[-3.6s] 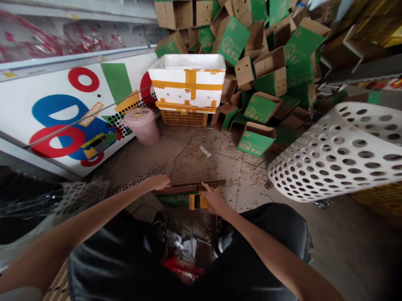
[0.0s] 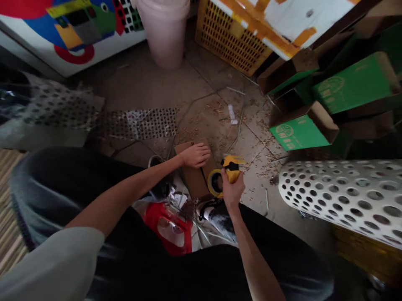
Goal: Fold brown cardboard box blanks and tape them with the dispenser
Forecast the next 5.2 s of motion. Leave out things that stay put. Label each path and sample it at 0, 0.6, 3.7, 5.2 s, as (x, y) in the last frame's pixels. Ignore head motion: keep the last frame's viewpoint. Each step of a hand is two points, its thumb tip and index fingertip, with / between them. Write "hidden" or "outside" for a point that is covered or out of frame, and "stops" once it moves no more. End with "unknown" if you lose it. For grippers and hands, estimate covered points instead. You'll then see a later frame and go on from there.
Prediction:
brown and green cardboard box: (197, 171) (194, 170) (191, 164) (196, 174)
yellow tape dispenser: (227, 173) (214, 167) (205, 165) (204, 165)
left hand: (207, 161)/(208, 158) (210, 159)/(215, 153) (186, 143)/(191, 142) (195, 157)/(202, 148)
right hand: (226, 168)/(232, 172) (206, 169)/(217, 170) (200, 170)/(212, 171) (198, 170)/(210, 172)

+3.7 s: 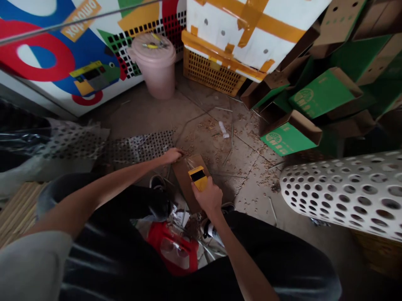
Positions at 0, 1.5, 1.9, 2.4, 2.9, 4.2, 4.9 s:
brown and green cardboard box: (187, 179) (193, 188) (188, 181) (193, 182) (189, 184) (194, 186) (194, 186)
yellow tape dispenser: (199, 178) (198, 178) (197, 177) (202, 190) (199, 187) (209, 207) (226, 184)
left hand: (181, 160)/(185, 159) (190, 172)/(196, 163) (190, 158)/(198, 154) (204, 156)/(206, 151) (211, 169)/(211, 167) (209, 169)/(209, 166) (208, 167)/(210, 161)
right hand: (194, 183)/(206, 183) (193, 183)/(205, 184) (193, 183)/(205, 183) (197, 194)/(207, 193) (196, 195)/(207, 194) (209, 211)/(213, 211) (222, 186)/(231, 188)

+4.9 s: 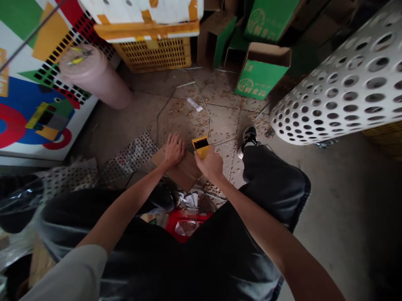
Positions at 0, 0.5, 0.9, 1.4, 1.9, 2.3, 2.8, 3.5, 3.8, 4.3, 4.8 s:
brown and green cardboard box: (180, 166) (175, 164) (168, 159) (164, 153) (164, 148) (165, 150) (165, 154) (165, 154) (166, 153) (163, 152) (162, 151)
yellow tape dispenser: (202, 148) (201, 148) (209, 131) (221, 130) (221, 127) (217, 127) (216, 129) (212, 132) (206, 133) (206, 133) (200, 135)
left hand: (184, 143)/(185, 137) (201, 164)/(194, 150) (172, 165)/(169, 151) (150, 136)/(152, 134) (166, 142)/(147, 123) (164, 141)/(148, 125) (148, 137)/(152, 134) (150, 139)/(152, 133) (152, 139)/(156, 140) (149, 137)/(154, 138) (148, 136)/(154, 137)
right hand: (197, 152)/(210, 150) (197, 151)/(209, 149) (201, 126)/(216, 129) (211, 126)/(226, 128) (212, 123)/(227, 125) (208, 124)/(223, 127) (207, 127)/(223, 129) (203, 130)/(219, 130) (198, 134)/(214, 132) (197, 135)/(213, 134) (191, 139)/(207, 135)

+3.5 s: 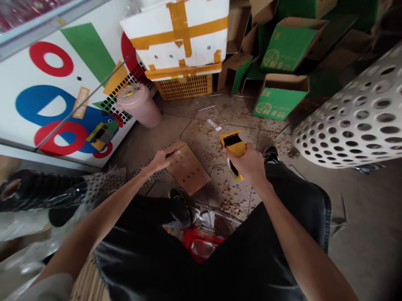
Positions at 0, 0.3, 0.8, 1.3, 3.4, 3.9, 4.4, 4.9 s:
brown and green cardboard box: (187, 169) (188, 168) (185, 167) (184, 166) (191, 173) (192, 176) (200, 185) (207, 193)
yellow tape dispenser: (234, 150) (228, 152) (227, 151) (221, 153) (218, 155) (215, 156) (216, 155) (220, 152)
left hand: (175, 155)/(177, 150) (177, 155)/(180, 156) (175, 153)/(178, 154) (174, 152)/(178, 153) (195, 183)/(181, 158) (197, 183)/(185, 162) (190, 176)/(184, 166) (201, 184)/(201, 178)
right hand: (226, 149)/(240, 150) (221, 152)/(235, 151) (220, 153)/(234, 153) (214, 156)/(228, 154) (214, 161)/(226, 157) (212, 163)/(224, 158) (212, 162)/(225, 157) (215, 160)/(229, 156)

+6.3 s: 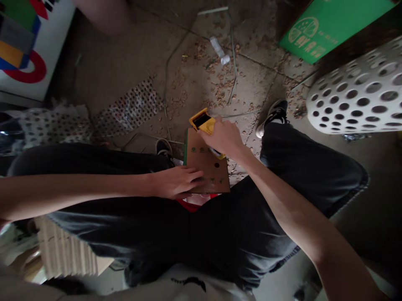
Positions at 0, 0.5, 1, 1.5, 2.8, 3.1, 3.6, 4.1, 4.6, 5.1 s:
yellow tape dispenser: (203, 124) (200, 126) (197, 127) (196, 126) (195, 129) stops
left hand: (193, 193)/(208, 184) (192, 194)/(211, 182) (191, 192)/(208, 183) (188, 190)/(197, 188) (194, 198)/(215, 184) (190, 194)/(209, 184) unknown
right hand: (200, 130)/(213, 124) (196, 132)/(209, 126) (194, 133)/(208, 128) (194, 133)/(208, 129) stops

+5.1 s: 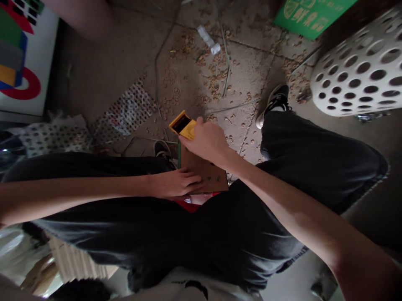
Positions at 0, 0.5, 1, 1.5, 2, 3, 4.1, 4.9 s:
left hand: (192, 194)/(207, 187) (192, 193)/(201, 192) (190, 190)/(203, 189) (190, 189)/(204, 188) (189, 193)/(201, 193) (188, 194)/(199, 199) stops

